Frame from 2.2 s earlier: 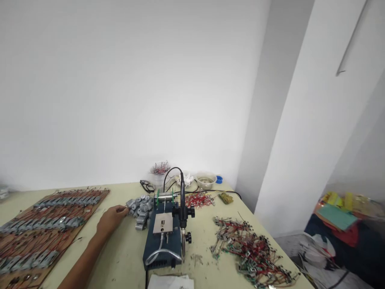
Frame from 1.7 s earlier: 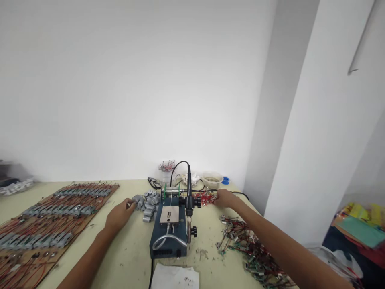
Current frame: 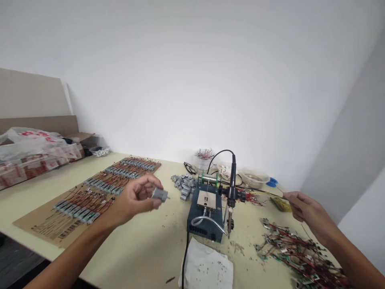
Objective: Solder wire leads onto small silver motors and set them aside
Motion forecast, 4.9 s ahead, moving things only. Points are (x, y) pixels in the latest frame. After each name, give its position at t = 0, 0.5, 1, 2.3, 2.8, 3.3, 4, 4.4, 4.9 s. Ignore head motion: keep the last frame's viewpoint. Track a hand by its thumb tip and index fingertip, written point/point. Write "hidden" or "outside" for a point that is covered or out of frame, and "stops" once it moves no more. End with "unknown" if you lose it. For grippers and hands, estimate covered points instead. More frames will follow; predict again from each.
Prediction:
small silver motor: (159, 194) (192, 242) outside (218, 241) (219, 241) (221, 236) (221, 237) (221, 237) outside
red wire lead with small switch: hidden (265, 191) (247, 217) (229, 244) (229, 239) (233, 237) (239, 235) (240, 236) outside
right hand: (282, 193)/(287, 202) (272, 196)/(274, 205) (249, 213)/(253, 225) (232, 241)/(234, 248) (231, 237)/(233, 244) (233, 232)/(236, 240) (233, 235)/(237, 241) (234, 237)/(236, 241) (272, 288)/outside

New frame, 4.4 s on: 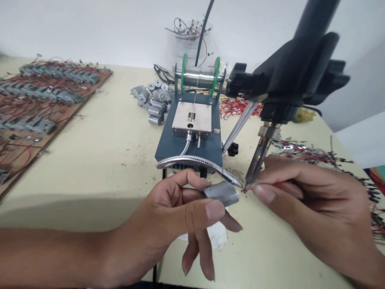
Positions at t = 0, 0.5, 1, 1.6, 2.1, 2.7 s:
small silver motor: (221, 194) (234, 253) (229, 253) (226, 251) (231, 259) (229, 257)
red wire lead with small switch: (265, 185) (284, 262) (280, 268) (273, 268) (282, 282) (280, 281)
left hand: (228, 197)/(210, 200) (236, 270)/(211, 229) (232, 268)/(215, 245) (228, 260)/(213, 243) (242, 269)/(217, 248) (236, 266)/(214, 245)
right hand: (249, 187)/(255, 195) (325, 271)/(338, 287) (291, 152)/(286, 152) (292, 145)/(286, 138) (291, 143)/(280, 140) (301, 138)/(297, 139)

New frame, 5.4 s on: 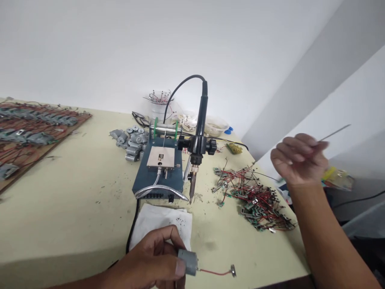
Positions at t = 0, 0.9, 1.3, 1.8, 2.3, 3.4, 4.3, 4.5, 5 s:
small silver motor: (188, 262) (190, 262) (183, 224) (181, 218) (181, 217) (180, 216) (180, 204) stops
red wire lead with small switch: (218, 274) (199, 281) (202, 225) (198, 212) (195, 210) (193, 209) hidden hidden (190, 200)
red and black lead with green circuit board: (322, 140) (271, 231) (233, 238) (228, 224) (220, 221) (216, 221) (207, 209) (207, 210) (208, 212)
left hand: (189, 267)/(184, 260) (192, 250)/(186, 256) (187, 219)/(184, 219) (185, 215)/(177, 220) (186, 218)/(177, 222) (186, 218)/(177, 220) (184, 205)/(176, 211) stops
right hand: (304, 141)/(272, 154) (262, 218)/(256, 214) (215, 241)/(215, 239) (203, 218)/(204, 220) (199, 216)/(201, 216) (198, 213)/(201, 215) (196, 202)/(200, 202) (196, 202)/(200, 203) (197, 202)/(202, 206)

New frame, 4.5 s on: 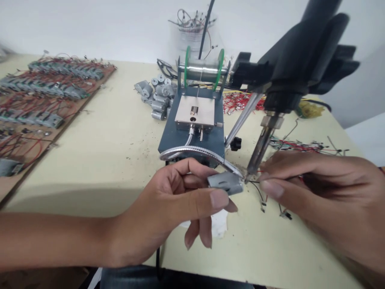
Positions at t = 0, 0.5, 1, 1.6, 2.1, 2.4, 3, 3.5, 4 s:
small silver motor: (226, 183) (223, 185) (223, 185) (226, 187) (224, 186) (225, 186) (223, 186) (224, 187) (217, 217)
red wire lead with small switch: hidden (244, 179) (249, 179) (254, 178) (253, 178) (255, 178) (253, 179) (254, 181) (261, 217)
red and black lead with green circuit board: (278, 201) (278, 204) (283, 207) (285, 207) (284, 208) (283, 207) (283, 210) (285, 211) (287, 212)
left hand: (234, 188)/(216, 187) (234, 190)/(214, 186) (234, 190)/(213, 189) (237, 191)/(219, 190) (233, 191)/(215, 193) (237, 190)/(217, 195) (237, 191)/(211, 193) (237, 194)/(215, 192) (227, 220)/(204, 213)
right hand: (252, 183)/(263, 187) (252, 183)/(265, 191) (255, 186)/(268, 195) (250, 182)/(264, 188) (255, 183)/(268, 192) (253, 179)/(262, 187) (251, 184)/(261, 188) (255, 185)/(265, 191) (294, 230)/(286, 188)

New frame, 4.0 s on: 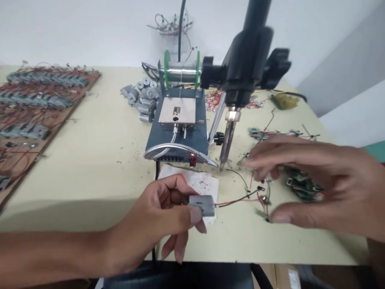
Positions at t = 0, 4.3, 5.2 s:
left hand: (210, 206)/(191, 204) (134, 85)/(133, 89) (84, 92)/(88, 87)
right hand: (267, 208)/(258, 172) outside (268, 83)/(269, 84)

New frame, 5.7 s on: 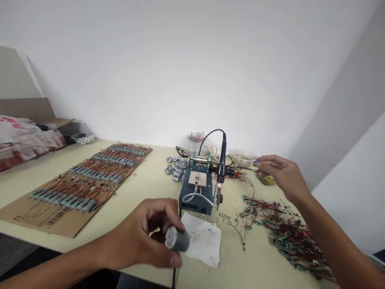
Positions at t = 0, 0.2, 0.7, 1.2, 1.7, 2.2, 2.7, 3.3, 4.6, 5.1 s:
small silver motor: (177, 239) (199, 277) (210, 244) (209, 216) (208, 216) (208, 214) (208, 210) (210, 208) (213, 234) (214, 255)
red wire lead with small switch: (253, 169) (247, 173) (235, 192) (233, 206) (225, 213) (227, 213) (229, 208) (229, 208) (233, 228) hidden
red and black lead with green circuit board: (244, 233) (244, 233) (244, 233) (244, 233) (244, 233) (244, 233) (244, 233) (244, 233) (244, 233) (246, 214)
left hand: (182, 274)/(175, 234) outside/(205, 282) (216, 236)/(206, 241) (212, 216)/(210, 221) (210, 214)/(207, 220) (211, 213)/(208, 219) (211, 208)/(209, 215) (211, 208)/(210, 214) (216, 231)/(212, 238) (223, 236)/(216, 251)
right hand: (254, 162)/(257, 160) (248, 167)/(251, 161) (230, 191)/(230, 196) (226, 208)/(228, 213) (224, 215)/(224, 217) (222, 215)/(225, 219) (223, 211)/(224, 212) (224, 209)/(225, 210) (241, 214)/(249, 224) (247, 210)/(250, 214)

